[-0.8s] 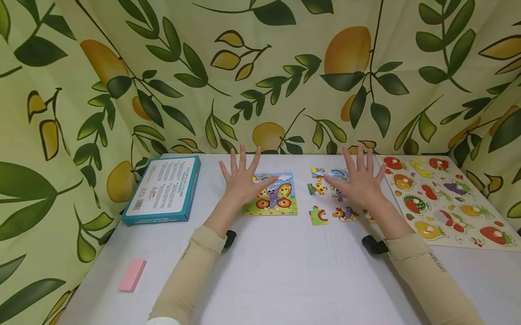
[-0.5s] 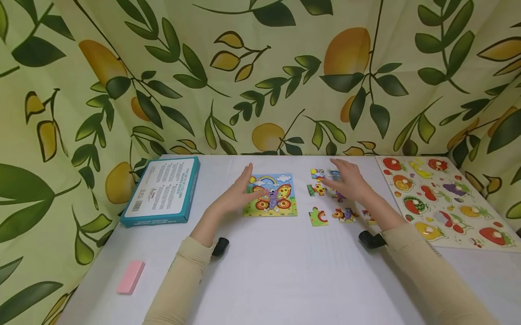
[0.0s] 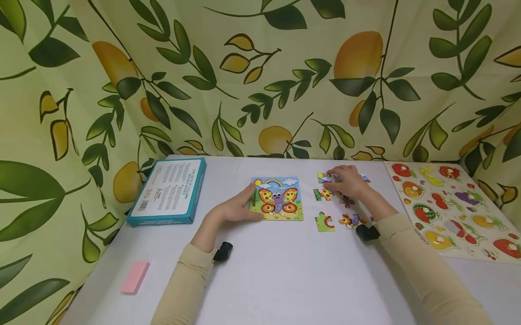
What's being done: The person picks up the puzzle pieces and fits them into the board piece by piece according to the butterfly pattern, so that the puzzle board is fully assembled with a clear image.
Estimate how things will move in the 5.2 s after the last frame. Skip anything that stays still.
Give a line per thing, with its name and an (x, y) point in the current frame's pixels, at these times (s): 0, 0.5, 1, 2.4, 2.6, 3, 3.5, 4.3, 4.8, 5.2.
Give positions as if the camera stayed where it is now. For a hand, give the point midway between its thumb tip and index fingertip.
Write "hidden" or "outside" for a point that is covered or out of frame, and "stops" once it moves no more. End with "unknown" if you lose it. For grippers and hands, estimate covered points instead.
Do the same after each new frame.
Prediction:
sun corner puzzle piece: (324, 178) (320, 176) (264, 182) (261, 183) stops
rainbow puzzle piece: (344, 180) (344, 180) (344, 180) (344, 180) (344, 180) (344, 180) (344, 180) (345, 179) (338, 179) (311, 177)
right hand: (331, 178) (328, 172) (279, 179) (267, 184) (268, 183) (267, 184) (270, 181) (353, 180) (349, 177) (321, 173)

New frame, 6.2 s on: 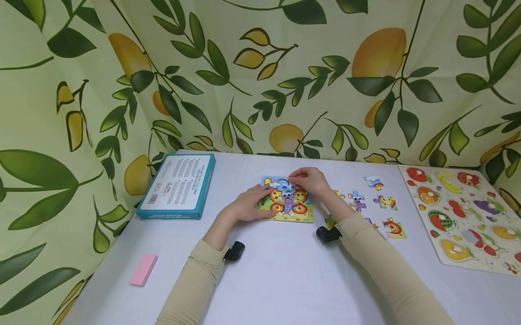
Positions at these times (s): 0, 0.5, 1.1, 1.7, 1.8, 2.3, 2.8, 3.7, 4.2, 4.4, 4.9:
right hand: (293, 179) (293, 180) (292, 181) (292, 181) (292, 181) (293, 180) (293, 183) (308, 176) (380, 176) (384, 181) (379, 181)

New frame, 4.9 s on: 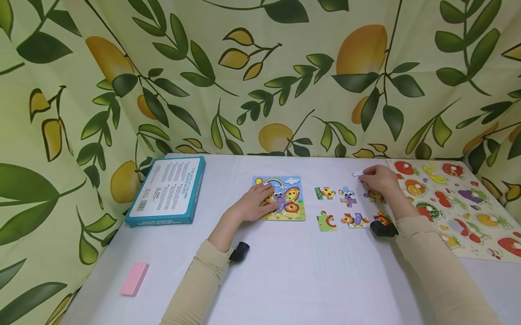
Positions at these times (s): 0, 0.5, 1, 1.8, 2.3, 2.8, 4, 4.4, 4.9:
cloud corner puzzle piece: (359, 176) (357, 174) (326, 170) (291, 181) (289, 182) (289, 182) (290, 182) stops
right hand: (368, 176) (365, 175) (334, 164) (297, 178) (297, 180) (297, 181) (295, 185) (315, 180) (333, 193)

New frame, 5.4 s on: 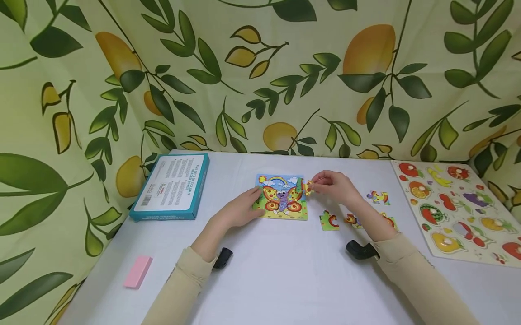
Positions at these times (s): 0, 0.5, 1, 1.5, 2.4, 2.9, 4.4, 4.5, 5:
green-edged yellow wing puzzle piece: (304, 188) (271, 192) stops
right hand: (315, 185) (281, 191) (275, 190) (274, 191) (273, 192) (272, 196) (292, 189) (306, 188) (354, 196)

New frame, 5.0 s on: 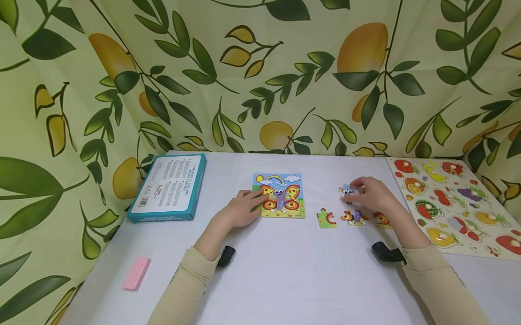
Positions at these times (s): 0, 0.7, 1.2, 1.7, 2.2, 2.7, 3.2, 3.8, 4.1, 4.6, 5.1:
purple butterfly face puzzle piece: (347, 192) (341, 192) (295, 192) (279, 192) stops
right hand: (350, 193) (346, 182) (305, 180) (284, 183) (283, 185) (283, 187) (282, 187) (281, 188) (281, 188) (293, 188) (381, 193)

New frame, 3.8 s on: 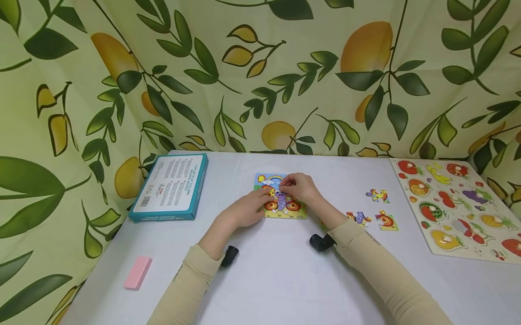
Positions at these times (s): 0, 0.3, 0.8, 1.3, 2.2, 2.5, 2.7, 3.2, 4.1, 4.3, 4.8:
yellow wing puzzle piece: (377, 195) (377, 195) (377, 195) (378, 194) (321, 188) (298, 192) (294, 192) stops
right hand: (283, 188) (283, 189) (295, 189) (384, 194) (334, 184) (310, 187) (303, 189) (301, 189) (302, 190) (301, 192) (301, 195)

